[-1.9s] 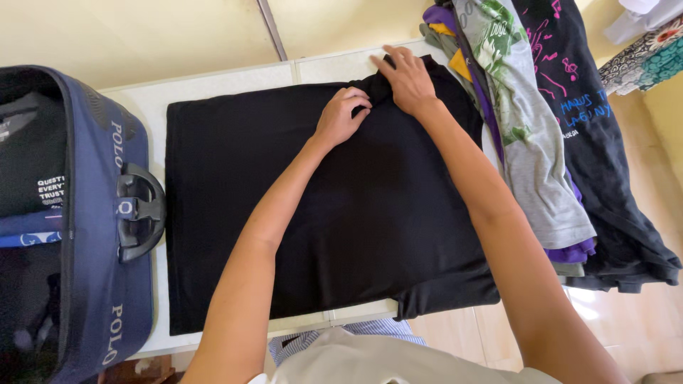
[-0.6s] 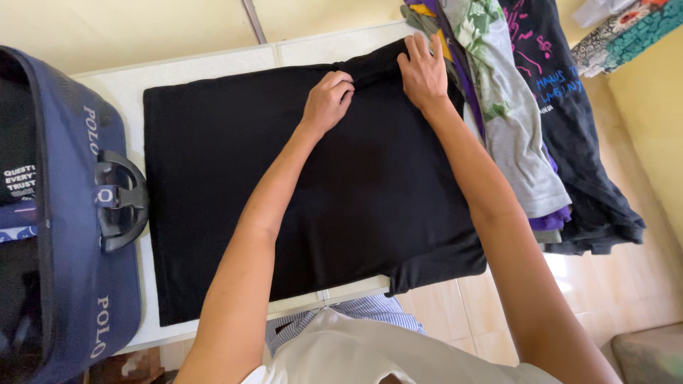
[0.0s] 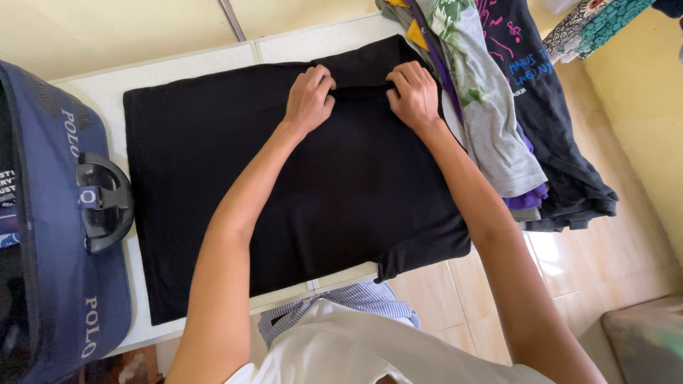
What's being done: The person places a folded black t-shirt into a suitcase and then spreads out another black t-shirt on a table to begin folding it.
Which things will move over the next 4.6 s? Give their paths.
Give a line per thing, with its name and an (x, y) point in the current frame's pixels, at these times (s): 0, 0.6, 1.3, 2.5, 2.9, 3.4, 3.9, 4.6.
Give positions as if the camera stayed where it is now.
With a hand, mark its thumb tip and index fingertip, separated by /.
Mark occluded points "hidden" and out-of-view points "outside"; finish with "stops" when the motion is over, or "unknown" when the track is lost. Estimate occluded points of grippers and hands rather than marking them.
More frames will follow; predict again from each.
left hand: (327, 92)/(331, 89) (307, 90)/(309, 82) (310, 64)/(317, 62) (339, 94)/(326, 67) (337, 96)/(324, 67) (339, 94)/(324, 64) (338, 95)/(324, 64) (315, 108)/(303, 75)
right hand: (393, 88)/(391, 80) (413, 72)/(406, 67) (414, 43)/(409, 44) (380, 80)/(398, 49) (348, 97)/(352, 64) (380, 70)/(402, 39) (345, 89)/(351, 60) (363, 83)/(383, 52)

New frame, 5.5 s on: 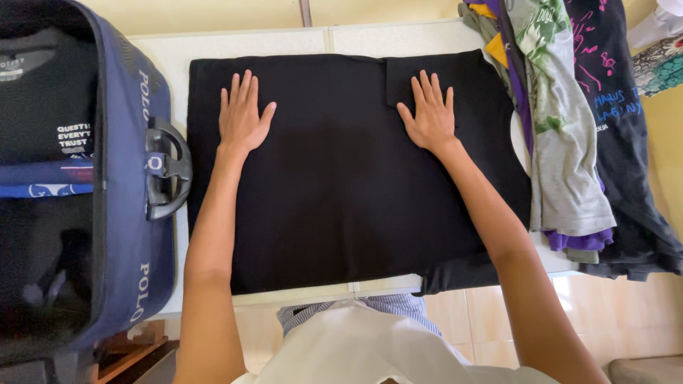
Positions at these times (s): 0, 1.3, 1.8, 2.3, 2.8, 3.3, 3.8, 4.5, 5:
left hand: (273, 105)/(252, 77) (303, 118)/(283, 86) (269, 115)/(245, 86) (269, 113)/(245, 84) (271, 113)/(252, 82) (401, 176)/(394, 139) (355, 184)/(341, 147) (263, 194)/(240, 164) (265, 193)/(241, 162)
right hand: (401, 105)/(417, 77) (393, 87)/(408, 60) (316, 133)/(319, 106) (355, 161)/(365, 128) (413, 158)/(432, 128) (414, 154)/(435, 124) (413, 155)/(433, 125) (347, 188)/(356, 154) (442, 184)/(459, 154)

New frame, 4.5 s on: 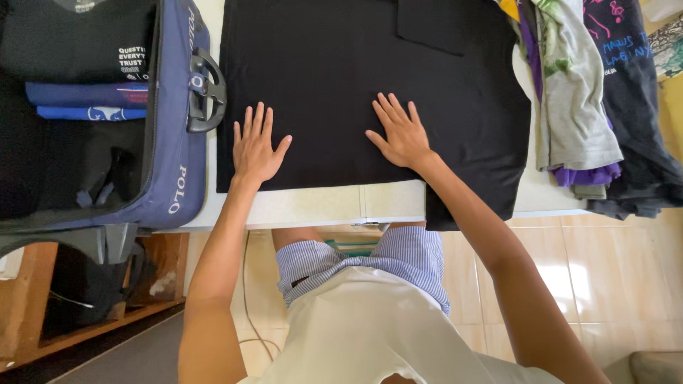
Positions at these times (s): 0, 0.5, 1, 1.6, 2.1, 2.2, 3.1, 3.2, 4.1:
plain black t-shirt: (368, 85) (368, 85) (368, 85) (389, 92) (392, 96) (392, 96) (391, 98) (388, 102) (386, 77)
left hand: (289, 137)/(268, 109) (290, 137)/(269, 109) (316, 144)/(307, 121) (429, 181)/(425, 174) (450, 200)/(451, 197) (450, 202)/(450, 197) (446, 204)/(444, 200) (447, 202)/(445, 199) (445, 122)/(440, 124)
right hand: (368, 132)/(378, 100) (460, 131)/(478, 102) (517, 156)/(520, 140) (525, 200)/(524, 190) (528, 218)/(528, 206) (525, 220)/(527, 207) (531, 205)/(532, 200) (531, 196)/(531, 190) (513, 90)/(510, 85)

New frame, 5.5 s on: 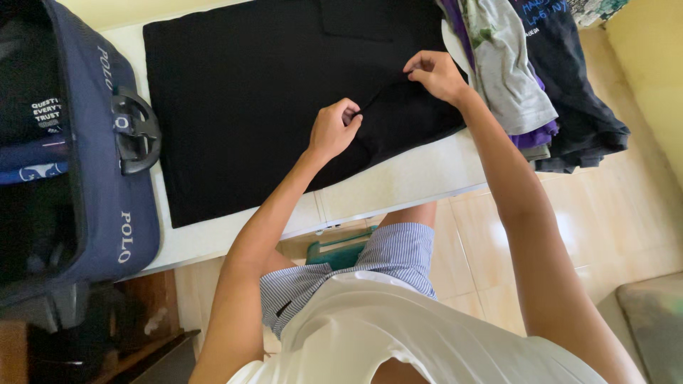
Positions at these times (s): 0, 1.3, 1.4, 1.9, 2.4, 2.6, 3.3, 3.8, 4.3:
left hand: (361, 115)/(357, 111) (376, 150)/(376, 141) (375, 151)/(376, 141) (376, 155)/(380, 149) (385, 134)/(377, 104) (380, 139)/(361, 104) (377, 147)/(356, 109) (380, 148)/(358, 109) (412, 131)/(404, 91)
right hand: (412, 75)/(408, 70) (470, 121)/(466, 107) (473, 121)/(467, 106) (473, 120)/(469, 117) (437, 116)/(434, 111) (388, 125)/(379, 101) (378, 98)/(386, 62) (410, 121)/(418, 86) (431, 115)/(435, 85)

